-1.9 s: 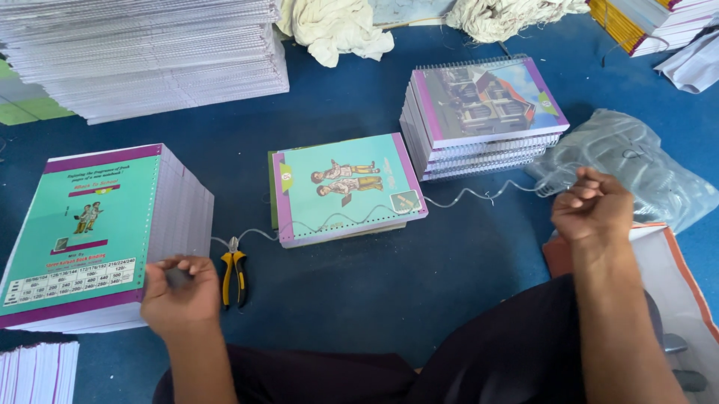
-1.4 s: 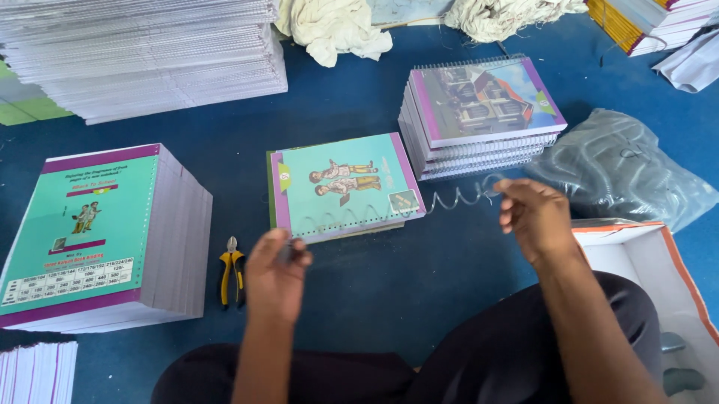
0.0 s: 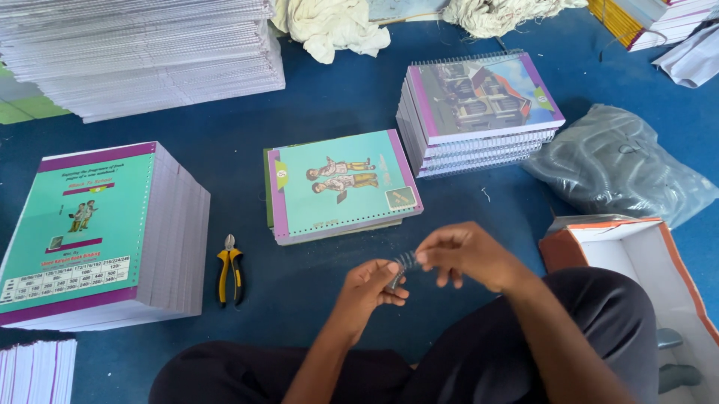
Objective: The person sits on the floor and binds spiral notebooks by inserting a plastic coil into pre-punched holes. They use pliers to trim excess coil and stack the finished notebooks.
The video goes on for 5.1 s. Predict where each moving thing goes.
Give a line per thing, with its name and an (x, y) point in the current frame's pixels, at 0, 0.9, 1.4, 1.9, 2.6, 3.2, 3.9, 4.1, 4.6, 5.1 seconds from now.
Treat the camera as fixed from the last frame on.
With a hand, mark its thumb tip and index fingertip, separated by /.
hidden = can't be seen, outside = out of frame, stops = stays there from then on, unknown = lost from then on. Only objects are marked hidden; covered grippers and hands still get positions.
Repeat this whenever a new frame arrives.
clear plastic spiral coil: (403, 264) (402, 252) (395, 254) (397, 251) (402, 250) (377, 211) (375, 192) (364, 188) (355, 193) (353, 196)
left hand: (394, 264)/(404, 274) (394, 263)/(403, 266) (400, 272)/(379, 244) (397, 274)/(389, 262) (389, 272)/(388, 266) (262, 229)/(268, 238) (120, 220)/(133, 226) (84, 219)/(97, 224) (42, 235)/(56, 236) (39, 245)/(39, 249)
right hand: (425, 254)/(420, 256) (411, 254)/(403, 254) (410, 252)/(407, 258) (414, 249)/(412, 254) (424, 245)/(422, 251) (487, 194)/(483, 204) (568, 172)/(565, 178) (589, 168)/(586, 173) (601, 170)/(604, 176) (606, 171)/(607, 176)

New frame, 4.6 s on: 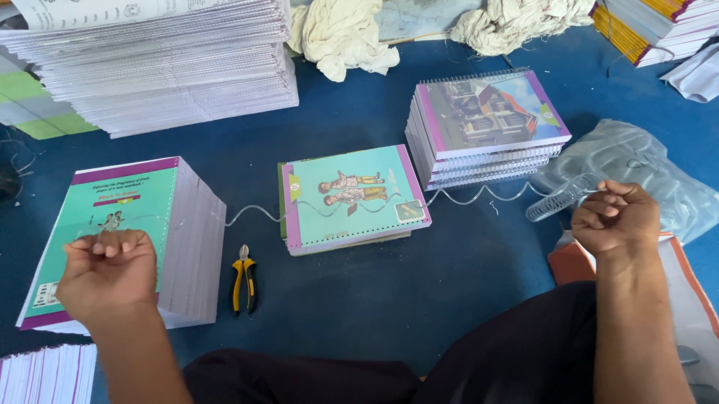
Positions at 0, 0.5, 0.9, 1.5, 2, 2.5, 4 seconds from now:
clear plastic spiral coil: (365, 205) (363, 209) (382, 208) (400, 242) (387, 269) (366, 267) (340, 273)
left hand: (69, 244)/(82, 245) (65, 254)/(66, 257) (154, 230)/(163, 238) (341, 250)/(352, 249) (352, 256)/(364, 260) (353, 263)/(338, 257) (304, 264)/(286, 256)
right hand: (611, 184)/(615, 190) (616, 185)/(618, 190) (583, 185)/(580, 191) (455, 232)/(456, 242) (413, 270)/(414, 276) (403, 275)/(397, 272) (376, 265)/(379, 274)

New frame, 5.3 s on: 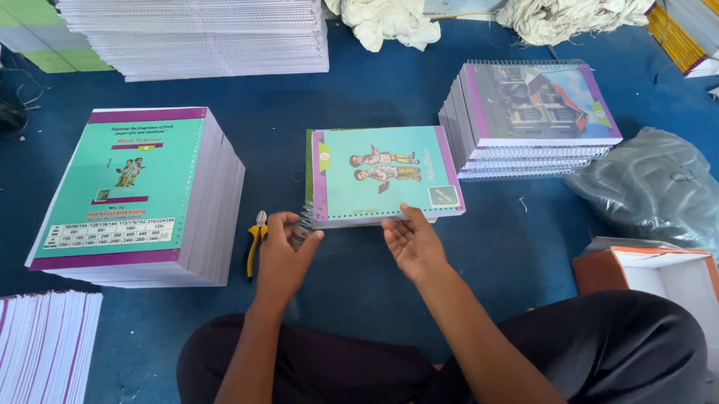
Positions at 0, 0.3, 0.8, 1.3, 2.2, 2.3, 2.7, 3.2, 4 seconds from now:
clear plastic spiral coil: (299, 233) (297, 234) (283, 235) (278, 233) (284, 243) (284, 243) (285, 234) (301, 247) (323, 255)
left hand: (320, 234)/(297, 218) (318, 233)/(296, 219) (304, 232)/(290, 217) (299, 233)/(297, 223) (300, 229)/(310, 237) (300, 230)/(311, 237) (299, 240)/(304, 230) (311, 258)/(308, 233) (332, 262)/(335, 240)
right hand: (404, 206)/(398, 216) (402, 213)/(399, 217) (411, 212)/(408, 215) (413, 212)/(407, 220) (332, 240)/(326, 247) (331, 240)/(327, 246) (335, 243)/(332, 248) (339, 244)/(338, 239) (342, 250)/(342, 253)

